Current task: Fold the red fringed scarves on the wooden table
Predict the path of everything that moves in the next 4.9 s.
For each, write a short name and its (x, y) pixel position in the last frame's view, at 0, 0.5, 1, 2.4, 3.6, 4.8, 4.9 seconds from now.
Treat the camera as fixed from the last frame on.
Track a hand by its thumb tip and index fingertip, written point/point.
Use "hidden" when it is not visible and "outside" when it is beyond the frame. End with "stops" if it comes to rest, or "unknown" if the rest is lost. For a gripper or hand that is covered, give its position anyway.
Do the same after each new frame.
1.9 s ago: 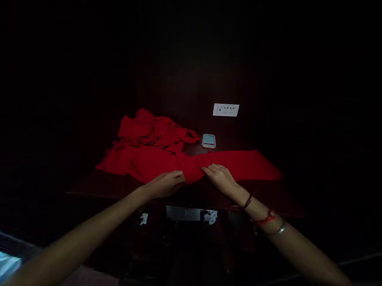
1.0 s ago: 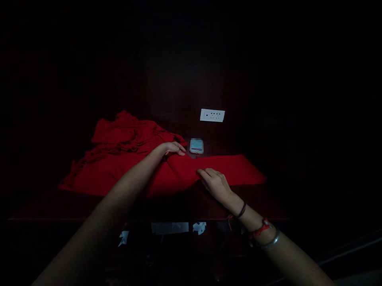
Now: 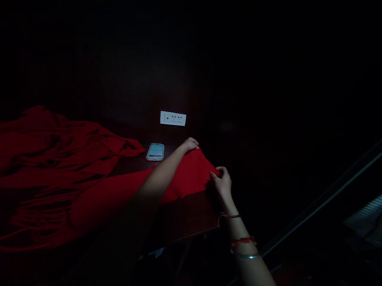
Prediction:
red fringed scarf: (173, 181) (165, 182) (170, 181) (154, 179) (160, 176) (152, 180) (151, 180)
left hand: (199, 148)/(200, 145) (183, 162)/(184, 157) (191, 159)/(190, 156) (179, 193)/(183, 179) (147, 189)/(163, 177) (140, 184)/(136, 171) (141, 190)/(136, 175)
right hand: (212, 172)/(214, 169) (215, 175)/(214, 169) (222, 180)/(216, 175) (197, 185)/(194, 186) (189, 176)/(190, 169) (175, 173)/(180, 165) (175, 172)/(180, 163)

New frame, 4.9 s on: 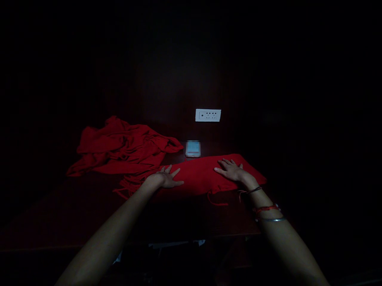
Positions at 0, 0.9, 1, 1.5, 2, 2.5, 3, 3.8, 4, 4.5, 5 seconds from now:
red fringed scarf: (192, 175) (185, 181) (184, 181) (185, 183) (186, 182) (185, 178) (220, 167) (191, 176) (184, 178) (185, 176) (200, 173)
right hand: (214, 168)/(217, 160) (210, 180)/(209, 167) (208, 180)/(207, 165) (202, 198)/(191, 190) (202, 194)/(197, 192) (199, 185)/(194, 181) (259, 164)/(249, 159) (209, 173)/(214, 167) (188, 178)/(190, 162) (193, 167)/(186, 166) (250, 146)/(255, 137)

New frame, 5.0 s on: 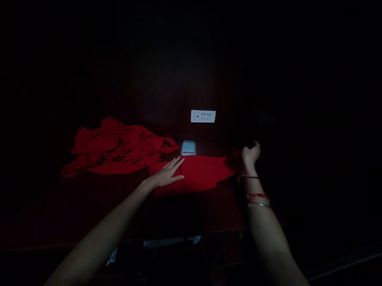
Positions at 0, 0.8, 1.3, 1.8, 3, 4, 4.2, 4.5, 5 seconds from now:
red fringed scarf: (194, 173) (165, 184) (172, 183) (164, 180) (163, 183) (153, 183) stops
left hand: (183, 177)/(184, 159) (95, 200)/(106, 179) (182, 173)/(178, 165) (165, 174)/(165, 165) (160, 178)/(166, 170) (187, 178)/(187, 168) (187, 175)/(184, 165) unknown
right hand: (242, 147)/(247, 138) (207, 165)/(211, 160) (208, 168)/(210, 162) (226, 163)/(224, 158) (235, 164)/(233, 159) (201, 172)/(201, 163) (207, 167)/(208, 159) (213, 164)/(212, 158) (222, 153)/(222, 153)

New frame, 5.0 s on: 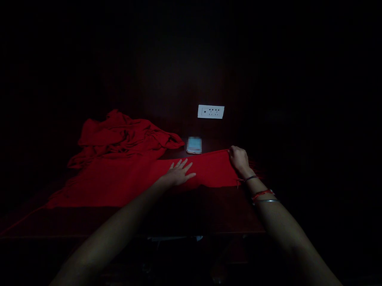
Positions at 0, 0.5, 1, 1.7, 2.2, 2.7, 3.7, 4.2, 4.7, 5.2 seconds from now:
red fringed scarf: (155, 176) (166, 177) (176, 177) (175, 174) (171, 169) (172, 140) (179, 149) (177, 158) (169, 164) (166, 164)
left hand: (196, 175)/(192, 164) (187, 170)/(182, 160) (186, 171)/(182, 162) (171, 165)/(171, 160) (126, 145)/(116, 146) (141, 118)/(130, 120) (153, 122)/(153, 125) (152, 132)/(150, 136) (213, 171)/(213, 163) (202, 161)/(204, 159)
right hand: (230, 151)/(229, 150) (209, 173)/(209, 163) (205, 171)/(204, 160) (227, 147)/(223, 147) (223, 154)/(221, 155) (244, 134)/(246, 136) (252, 128)/(248, 133) (241, 143)/(242, 146) (249, 153)/(247, 153) (226, 180)/(219, 169)

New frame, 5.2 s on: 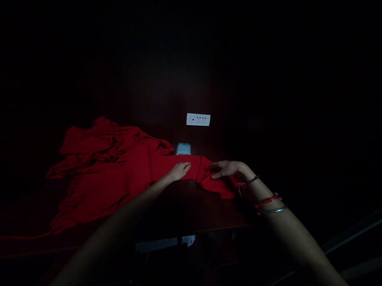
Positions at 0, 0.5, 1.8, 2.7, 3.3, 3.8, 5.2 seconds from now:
red fringed scarf: (156, 169) (157, 169) (164, 191) (163, 191) (163, 186) (163, 187) (162, 179)
left hand: (191, 165)/(193, 163) (205, 173)/(205, 167) (170, 180)/(172, 182) (166, 186)/(169, 176) (170, 178)/(176, 175) (165, 185)/(171, 182) (195, 199)/(193, 183)
right hand: (212, 181)/(207, 172) (216, 193)/(210, 194) (214, 165)/(214, 163) unknown

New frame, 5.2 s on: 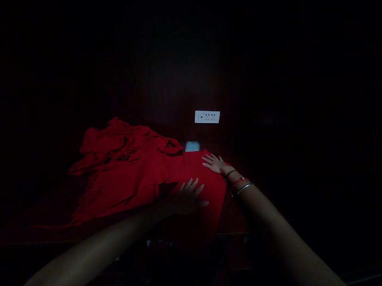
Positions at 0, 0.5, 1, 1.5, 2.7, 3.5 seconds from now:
red fringed scarf: (170, 179) (174, 184) (177, 182) (174, 172) (171, 185) (174, 189)
left hand: (204, 201)/(202, 185) (183, 177)/(180, 165) (189, 170)/(187, 164) (196, 172)/(194, 168) (179, 177)/(179, 172) (193, 183)/(188, 168)

